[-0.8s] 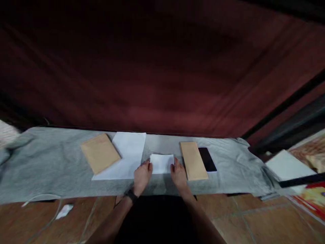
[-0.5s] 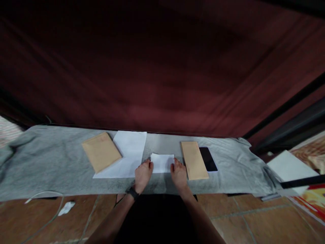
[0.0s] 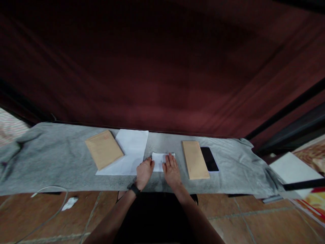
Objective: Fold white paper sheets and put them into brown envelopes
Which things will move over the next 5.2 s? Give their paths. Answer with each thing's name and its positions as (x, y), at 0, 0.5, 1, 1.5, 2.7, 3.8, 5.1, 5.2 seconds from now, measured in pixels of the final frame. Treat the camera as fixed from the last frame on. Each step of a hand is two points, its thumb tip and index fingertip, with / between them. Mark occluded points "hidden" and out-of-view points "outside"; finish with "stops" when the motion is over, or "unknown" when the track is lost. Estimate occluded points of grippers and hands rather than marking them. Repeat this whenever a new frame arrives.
folded white paper: (164, 162) (163, 162) (163, 163) (163, 163) (160, 148) (164, 163) stops
left hand: (152, 161)/(151, 163) (152, 162)/(151, 159) (164, 171)/(161, 160) (160, 172)/(159, 161) (154, 157)/(158, 156) (157, 165)/(156, 165) (164, 170)/(164, 160) (165, 171)/(168, 162)
right hand: (164, 165)/(166, 157) (164, 167)/(166, 157) (167, 168)/(167, 158) (167, 174)/(167, 163) (179, 166)/(179, 159) (171, 167)/(171, 158) stops

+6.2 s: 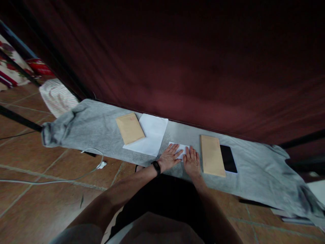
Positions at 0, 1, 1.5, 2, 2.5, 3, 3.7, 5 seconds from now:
folded white paper: (179, 152) (179, 152) (180, 152) (185, 146) (182, 153) stops
left hand: (181, 161)/(183, 151) (175, 156)/(174, 146) (175, 156)/(173, 145) (178, 151)/(185, 148) (173, 160)/(179, 158) (187, 161)/(187, 151) (180, 157)/(179, 147) (172, 160)/(179, 155)
right hand: (185, 157)/(187, 149) (186, 159)/(188, 152) (187, 149)/(186, 145) (195, 154)/(190, 151) (186, 163)/(184, 154) (185, 162)/(186, 152) (192, 153)/(189, 146) (183, 159)/(184, 151)

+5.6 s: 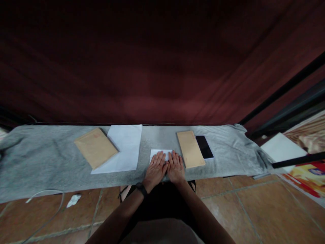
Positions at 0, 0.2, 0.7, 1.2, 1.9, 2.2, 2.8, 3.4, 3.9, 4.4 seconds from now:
folded white paper: (161, 158) (162, 158) (162, 159) (162, 160) (163, 159) (163, 158) (168, 152) (164, 158) stops
left hand: (166, 165)/(166, 156) (162, 164)/(159, 154) (165, 172)/(167, 161) (166, 175)/(167, 163) (159, 170)/(162, 163) (153, 169)/(162, 164) (156, 157)/(149, 148) (153, 160)/(152, 148) (152, 157)/(154, 144) (152, 158)/(155, 145)
right hand: (168, 163)/(169, 153) (168, 163)/(169, 153) (168, 164)/(169, 154) (168, 171)/(168, 160) (169, 173)/(171, 162) (169, 172)/(171, 162) (171, 159)/(167, 159) (174, 161)/(176, 163) (174, 164)/(175, 159) (170, 165)/(168, 159)

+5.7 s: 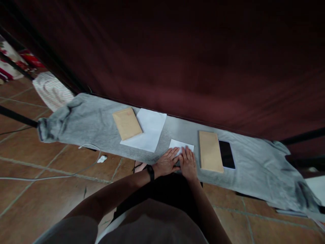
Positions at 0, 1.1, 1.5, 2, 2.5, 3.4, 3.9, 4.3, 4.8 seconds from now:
left hand: (180, 170)/(181, 156) (182, 156)/(185, 146) (174, 150)/(175, 140) (175, 142)/(175, 140) (177, 139)/(176, 140) (165, 150)/(171, 152) (180, 153)/(182, 145) (180, 147)/(182, 139) (176, 147)/(174, 137)
right hand: (181, 157)/(183, 148) (183, 156)/(185, 147) (182, 155)/(186, 147) (181, 154)/(185, 147) (191, 154)/(198, 144) (182, 154)/(182, 146) (183, 154)/(183, 146) (183, 148)/(184, 140) (185, 148)/(189, 140)

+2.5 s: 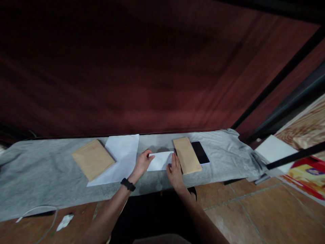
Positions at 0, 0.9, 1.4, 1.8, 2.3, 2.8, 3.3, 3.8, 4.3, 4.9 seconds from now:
left hand: (153, 156)/(153, 157) (145, 172)/(151, 171) (160, 168)/(161, 160) (159, 163)/(159, 154) (156, 164)/(151, 154) (156, 163)/(151, 155) (156, 176)/(155, 165) (157, 177)/(157, 166) (155, 177)/(151, 165) (156, 172)/(157, 166)
right hand: (170, 165)/(173, 153) (163, 169)/(160, 161) (163, 169)/(161, 161) (162, 162)/(161, 154) (164, 161)/(166, 153) (166, 170)/(168, 160) (165, 171)/(169, 160) (168, 182)/(167, 170) (164, 181)/(164, 168) (164, 181)/(164, 168)

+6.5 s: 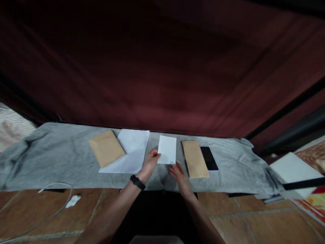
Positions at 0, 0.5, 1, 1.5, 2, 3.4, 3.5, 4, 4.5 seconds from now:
folded white paper: (167, 150) (165, 158) (168, 159) (165, 164) stops
left hand: (162, 154)/(160, 156) (158, 153)/(157, 152) (160, 158)/(158, 157) (154, 162)/(157, 164) (162, 165)/(167, 161) (165, 176)/(165, 165) (166, 178)/(169, 169) (165, 182)/(167, 170) (166, 193)/(167, 175)
right hand: (174, 166)/(172, 162) (177, 163)/(177, 165) (177, 164)/(175, 165) (179, 174)/(172, 166) (173, 178)/(169, 172) (171, 171)/(175, 160) (171, 170)/(174, 160) (174, 181)/(175, 169) (174, 181)/(175, 169)

